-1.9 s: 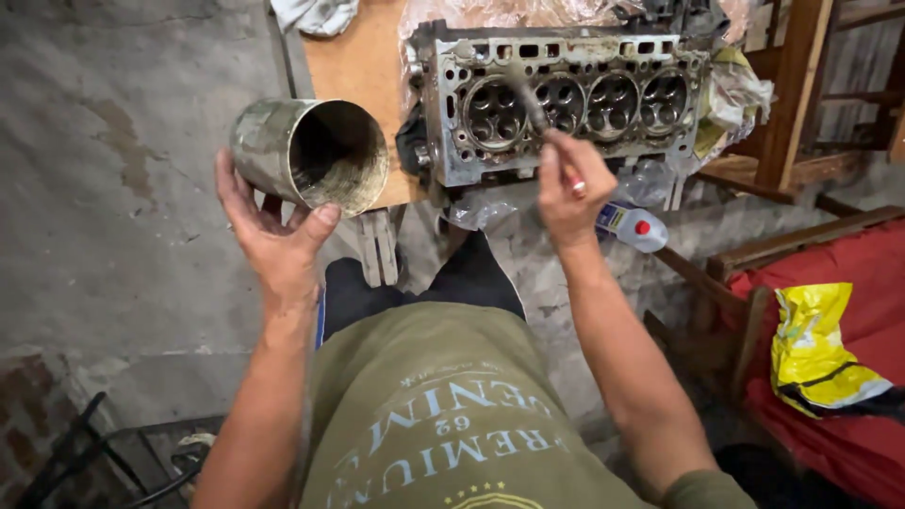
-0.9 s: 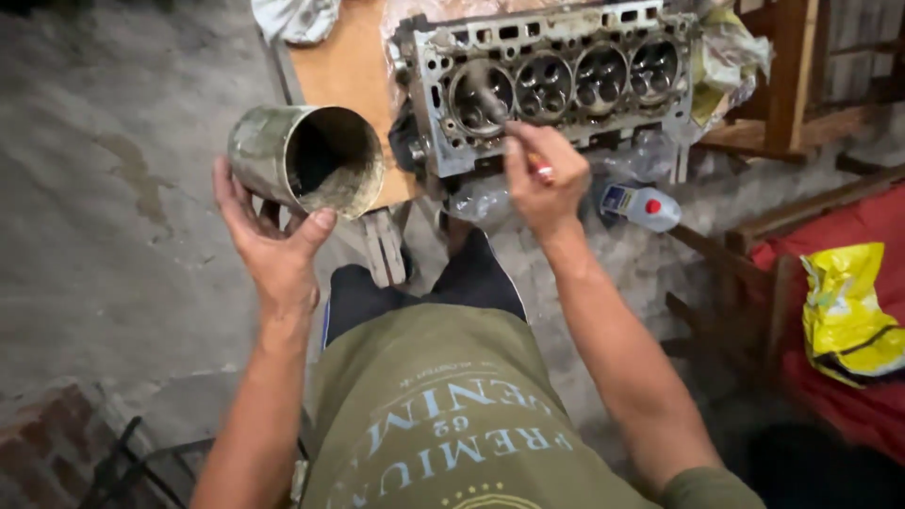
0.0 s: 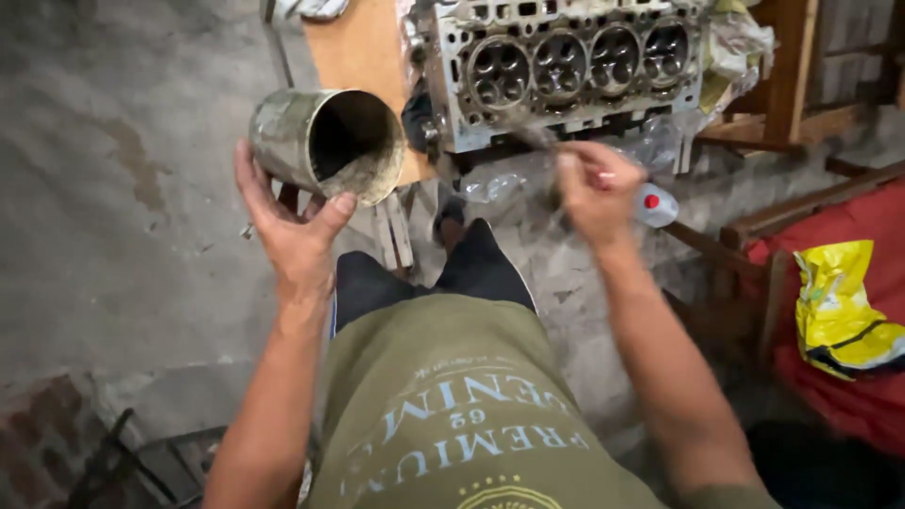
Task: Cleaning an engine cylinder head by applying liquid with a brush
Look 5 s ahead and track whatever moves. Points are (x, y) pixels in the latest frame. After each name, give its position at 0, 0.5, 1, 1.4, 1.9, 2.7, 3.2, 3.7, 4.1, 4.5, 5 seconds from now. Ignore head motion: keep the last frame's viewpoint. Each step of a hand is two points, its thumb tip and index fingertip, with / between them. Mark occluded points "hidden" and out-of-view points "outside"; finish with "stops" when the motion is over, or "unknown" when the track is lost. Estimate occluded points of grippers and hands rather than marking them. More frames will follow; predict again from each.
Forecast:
metal tin can: (328, 144) (360, 148) (401, 137) (421, 128) (444, 120) (656, 75) (675, 46) (631, 64) (597, 58) (522, 87) (493, 95)
red-handled paintbrush: (552, 146) (589, 155) (524, 183) (578, 159) (710, 141) (720, 118) (837, 53) (786, 44) (740, 120) (734, 119) (741, 95)
left hand: (361, 190)/(240, 139) (381, 192)/(270, 142) (413, 190)/(318, 134) (434, 182)/(339, 120) (455, 173)/(369, 109) (666, 140)/(598, 46) (688, 99)/(611, 24) (645, 102)/(572, 44) (612, 113)/(533, 52) (534, 141)/(454, 82) (508, 150)/(422, 93)
right hand: (568, 148)/(562, 148) (580, 164)/(578, 170) (545, 192)/(544, 196) (575, 172)/(578, 170) (695, 147)/(692, 141) (717, 117)/(717, 109) (852, 49)/(846, 48) (794, 46)/(784, 49) (746, 130)/(735, 131) (740, 113)/(728, 115) (736, 104)/(731, 94)

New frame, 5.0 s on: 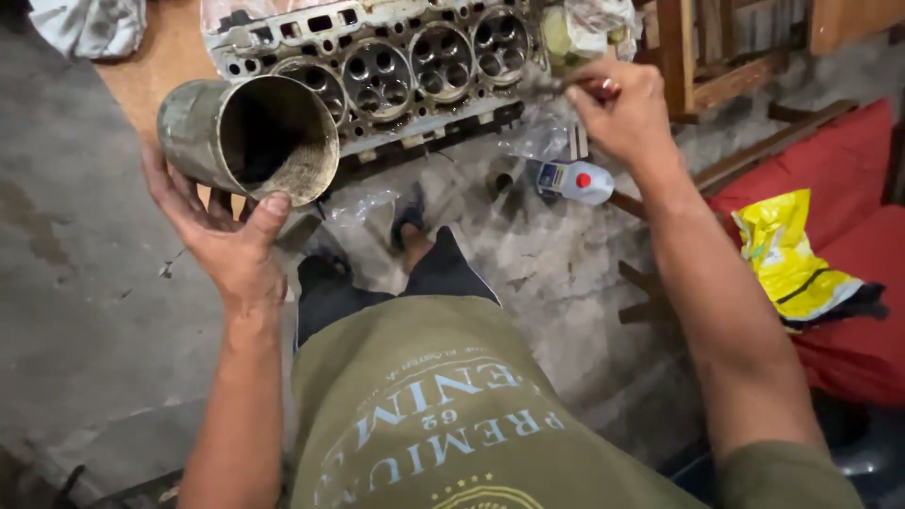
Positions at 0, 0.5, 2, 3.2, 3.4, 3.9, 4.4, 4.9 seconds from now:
metal tin can: (249, 137) (247, 145) (110, 215) (264, 105) (306, 65) (248, 18) (209, 38) (198, 45)
red-handled paintbrush: (566, 85) (509, 97) (346, 211) (323, 142) (435, 92) (504, 41) (438, 85) (522, 36)
left hand: (285, 194)/(153, 151) (284, 194)/(150, 154) (158, 263)/(2, 236) (325, 167)/(170, 94) (348, 127)/(205, 47) (295, 78)/(133, 13) (247, 99)/(94, 44) (241, 111)/(81, 61)
right hand: (562, 95)/(556, 85) (510, 100)/(507, 95) (362, 218)/(362, 209) (314, 143)/(310, 133) (447, 97)/(439, 85) (500, 52)/(498, 49) (468, 86)/(461, 95) (528, 41)/(521, 36)

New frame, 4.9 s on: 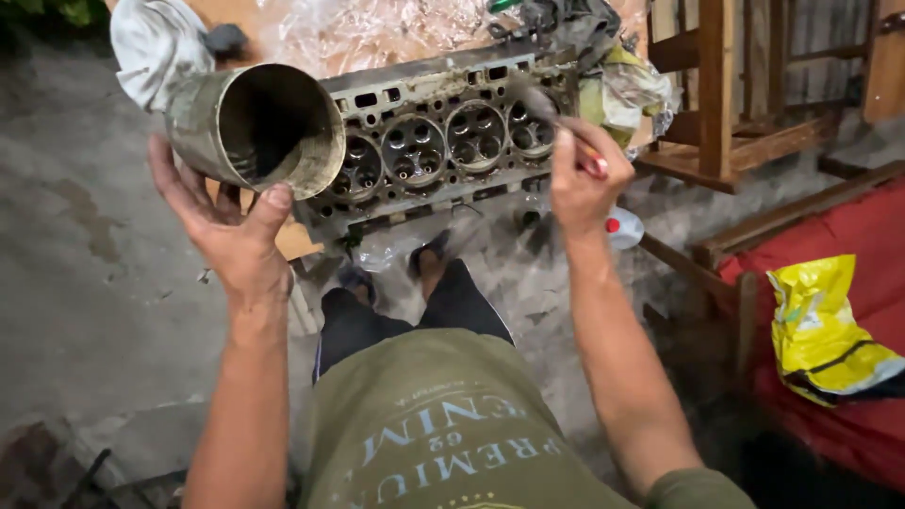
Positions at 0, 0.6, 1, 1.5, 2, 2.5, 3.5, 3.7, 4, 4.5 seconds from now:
metal tin can: (256, 129) (256, 158) (266, 145) (314, 127) (325, 136) (209, 177) (79, 235) (83, 241) (99, 240) (127, 247)
red-handled paintbrush: (556, 124) (537, 52) (597, 48) (605, 59) (588, 76) (485, 117) (312, 158) (330, 232) (327, 155) (379, 265)
left hand: (287, 187)/(156, 143) (281, 209)/(153, 179) (302, 200)/(178, 169) (338, 184)/(224, 148) (352, 196)/(240, 164) (247, 230)/(116, 212) (110, 282)/outside (126, 286)/outside (143, 289)/(2, 252) (172, 287)/(34, 251)
right hand: (560, 130)/(555, 123) (537, 50)/(533, 54) (607, 44)/(595, 51) (625, 48)/(618, 50) (605, 79)/(594, 80) (492, 110)/(486, 103) (310, 166)/(314, 169) (331, 226)/(327, 228) (328, 172)/(329, 176) (392, 258)/(391, 266)

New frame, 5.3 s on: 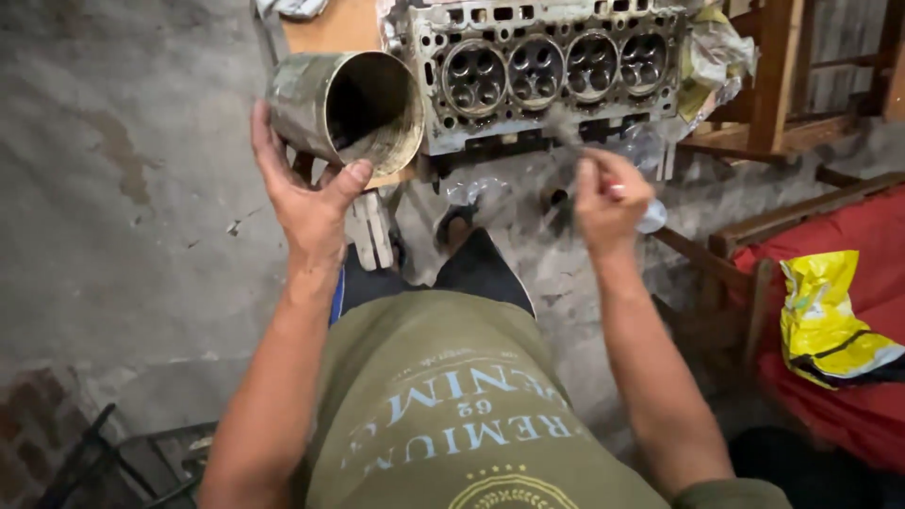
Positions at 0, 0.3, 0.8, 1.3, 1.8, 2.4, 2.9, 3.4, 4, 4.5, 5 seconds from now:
metal tin can: (345, 112) (340, 104) (342, 95) (335, 90) (359, 73) (373, 64) (386, 52) (341, 61) (342, 52) (374, 51) (427, 53)
red-handled paintbrush: (583, 153) (525, 101) (508, 89) (500, 86) (498, 91) (431, 92) (603, 86) (542, 77) (615, 85) (665, 84) (562, 100)
left hand: (371, 162)/(250, 103) (376, 162)/(253, 108) (375, 148)/(248, 100) (367, 144)/(242, 95) (387, 126)/(277, 69) (401, 129)/(289, 56) (417, 104)/(304, 41) (372, 112)/(243, 62) (371, 110)/(253, 52) (393, 110)/(293, 53) (439, 111)/(352, 50)
right hand: (571, 159)/(568, 160) (524, 122)/(526, 118) (510, 103)/(506, 97) (514, 98)/(512, 90) (512, 97)/(504, 88) (429, 93)/(423, 86) (619, 86)/(615, 78) (531, 92)/(525, 100) (603, 91)/(599, 94) (654, 90)/(637, 95) (586, 102)/(572, 102)

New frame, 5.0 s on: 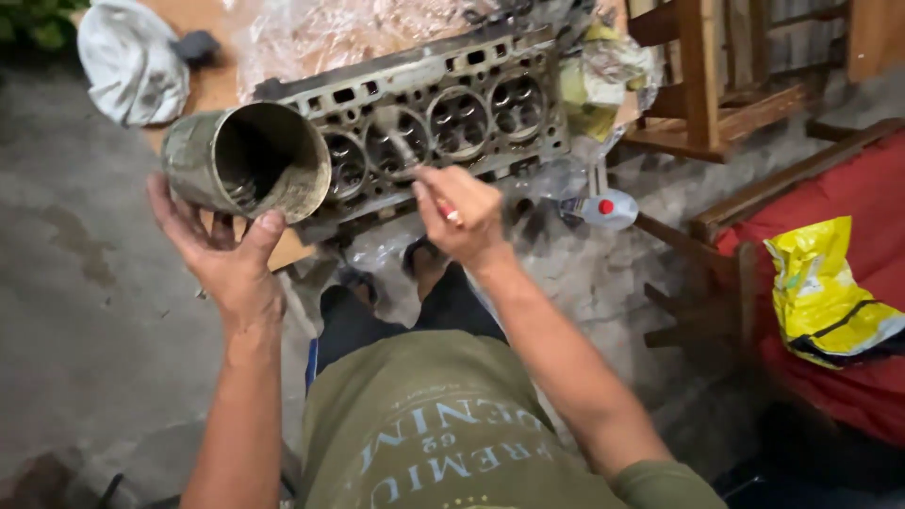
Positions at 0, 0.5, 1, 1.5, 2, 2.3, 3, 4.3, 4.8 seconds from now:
metal tin can: (246, 161) (270, 149) (312, 133) (327, 131) (352, 123) (366, 135) (369, 146) (337, 146) (303, 159)
red-handled paintbrush: (420, 170) (588, 115) (563, 112) (613, 124) (613, 82) (620, 122) (601, 168) (573, 188) (568, 191)
left hand: (276, 215)/(154, 182) (305, 204)/(182, 172) (346, 192)/(232, 154) (356, 188)/(242, 154) (379, 182)/(272, 144) (394, 187)/(285, 146) (398, 195)/(292, 158) (357, 197)/(277, 182) unknown
right hand: (443, 169)/(435, 167) (573, 124)/(566, 123) (559, 132)/(555, 128) (615, 127)/(610, 125) (621, 89)/(619, 97) (621, 119)/(625, 147) (613, 167)/(611, 167) (579, 201)/(578, 196) (564, 197)/(561, 186)

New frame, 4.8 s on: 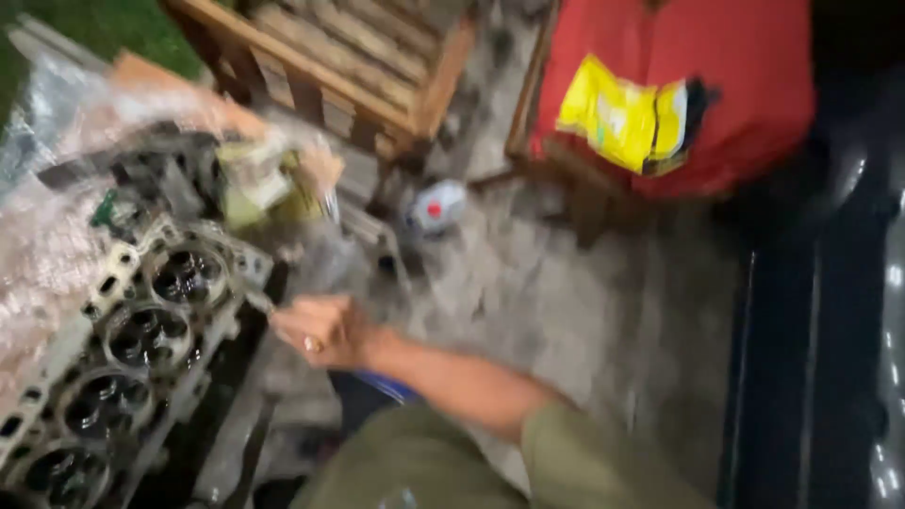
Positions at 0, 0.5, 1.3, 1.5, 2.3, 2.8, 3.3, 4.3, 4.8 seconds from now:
red-handled paintbrush: (277, 315) (306, 287) (317, 294) (321, 289) (261, 335) (271, 302) (214, 400) (185, 357) (151, 418)
right hand: (278, 323)/(268, 318) (303, 295)/(298, 289) (319, 297)/(313, 292) (324, 292)/(320, 289) (276, 332)/(271, 331) (275, 321)/(270, 315) (228, 399)/(224, 394) (178, 360)/(187, 362) (155, 414)/(150, 416)

